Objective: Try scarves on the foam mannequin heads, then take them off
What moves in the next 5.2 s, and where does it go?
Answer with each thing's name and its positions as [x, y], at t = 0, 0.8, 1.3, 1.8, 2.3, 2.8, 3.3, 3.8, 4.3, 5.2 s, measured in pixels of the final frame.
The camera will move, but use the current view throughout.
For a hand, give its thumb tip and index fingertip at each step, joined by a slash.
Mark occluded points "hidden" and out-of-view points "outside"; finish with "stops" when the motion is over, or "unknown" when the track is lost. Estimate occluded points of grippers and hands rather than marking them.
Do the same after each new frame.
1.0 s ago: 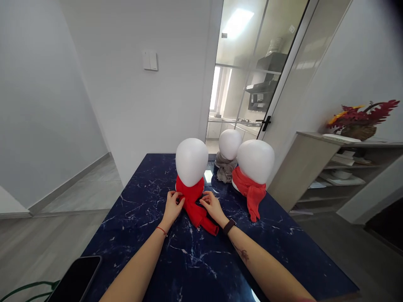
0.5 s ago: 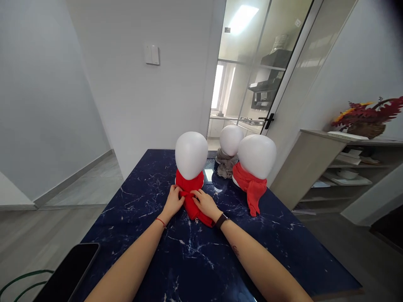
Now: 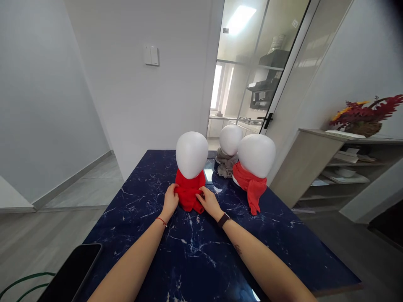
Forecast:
bright red scarf: [190, 192] [186, 185] [189, 185] [189, 185] [189, 185] [190, 187] [189, 185] [184, 185] [179, 183] [190, 202]
left hand: [175, 194]/[180, 189] [170, 191]/[168, 184] unknown
right hand: [198, 194]/[197, 193] [206, 188]/[208, 187] [218, 184]/[219, 184] [229, 180]/[230, 177] [198, 198]/[194, 187] [201, 195]/[200, 192] [205, 195]/[203, 192] [200, 188]/[196, 182] [193, 189]/[190, 186] [195, 187]/[195, 190]

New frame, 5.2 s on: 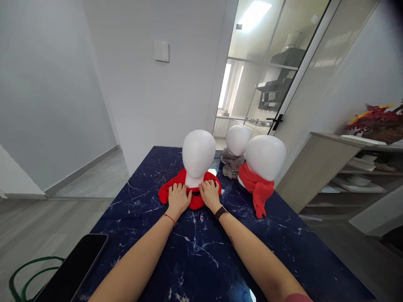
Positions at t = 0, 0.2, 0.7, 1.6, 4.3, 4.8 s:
white foam mannequin head: [198, 157] [198, 157] [198, 157] [198, 157] [156, 139] [159, 139]
bright red scarf: [194, 200] [194, 199] [193, 197] [190, 195] hidden [194, 184]
left hand: [191, 191]/[187, 188] [189, 188]/[186, 189] [179, 187]/[177, 184] [184, 189]/[186, 183] unknown
right hand: [200, 185]/[200, 188] [203, 185]/[203, 187] [206, 184]/[206, 187] [201, 184]/[206, 180] [154, 162]/[166, 155] [201, 196]/[199, 192]

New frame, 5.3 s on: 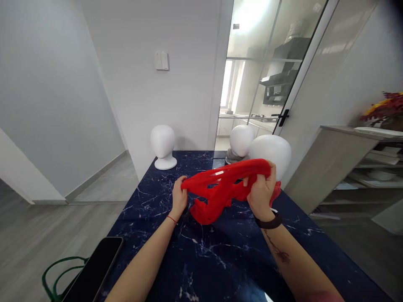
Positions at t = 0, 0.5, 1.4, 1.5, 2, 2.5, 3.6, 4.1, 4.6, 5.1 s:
bright red scarf: [222, 189] [220, 178] [209, 187] [211, 196] [199, 221] [207, 209] [197, 195] [199, 207] [192, 208] [185, 166]
left hand: [186, 183]/[188, 179] [139, 170]/[160, 166] [127, 194]/[133, 190] [123, 196]/[129, 193] [165, 198]/[166, 188] [187, 213]/[186, 217] [141, 198]/[145, 196] [171, 201]/[173, 199] [187, 213]/[188, 198] [185, 210]/[191, 201]
right hand: [258, 167]/[260, 163] [250, 163]/[248, 156] unknown

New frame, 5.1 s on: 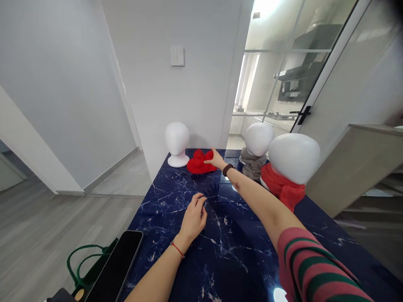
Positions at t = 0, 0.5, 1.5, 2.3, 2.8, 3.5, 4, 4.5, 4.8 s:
bright red scarf: [200, 164] [192, 167] stops
larger white foam mannequin head: [293, 161] [293, 161] [299, 161] [310, 157] [230, 162] [214, 164] stops
coral red scarf: [285, 187] [285, 187] [287, 192] [277, 189] [220, 199] [211, 201] [212, 201] [208, 195] [209, 196]
left hand: [204, 209]/[210, 200] [207, 214]/[213, 215] [269, 195]/[261, 179] [258, 190]/[249, 176] [207, 184]/[206, 178] [198, 196]/[203, 195] [202, 198]/[203, 198] [189, 188]/[192, 187] [193, 195]/[195, 188]
right hand: [204, 163]/[209, 150] [281, 195]/[281, 193] [298, 184]/[298, 182] [289, 185]/[291, 181] [234, 186]/[234, 185] [229, 194]/[226, 188] [223, 197]/[220, 192] [224, 192]/[221, 190] [224, 195]/[218, 189]

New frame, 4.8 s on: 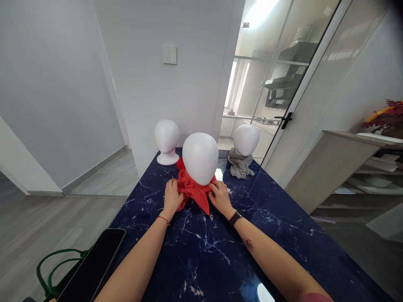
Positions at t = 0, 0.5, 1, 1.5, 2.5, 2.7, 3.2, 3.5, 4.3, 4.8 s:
left hand: [180, 191]/[183, 184] [180, 189]/[181, 191] [164, 186]/[168, 189] [173, 184]/[174, 177] [182, 194]/[189, 190] [183, 195]/[192, 185] [184, 192]/[184, 186] [184, 191]/[180, 187] [182, 193]/[179, 194] [185, 195]/[192, 189]
right hand: [210, 191]/[205, 185] [209, 189]/[208, 188] [226, 181]/[225, 181] [238, 181]/[235, 176] [204, 197]/[204, 189] [202, 200]/[197, 197] [204, 191]/[203, 190] [206, 190]/[204, 190] [205, 191]/[206, 189] [203, 187]/[210, 177]

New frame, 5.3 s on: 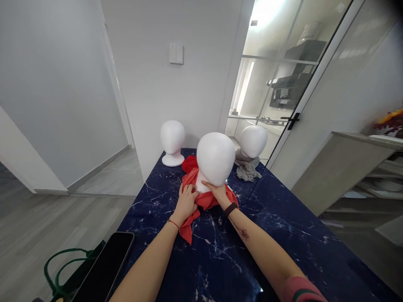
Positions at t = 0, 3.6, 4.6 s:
larger white foam mannequin head: [215, 162] [166, 155] [167, 155]
coral red scarf: [201, 200] [210, 179] [202, 186]
left hand: [194, 202]/[200, 196] [202, 202]/[204, 192] [198, 191]/[196, 185]
right hand: [205, 181]/[213, 174] [188, 197]/[189, 187] [210, 186]/[212, 178]

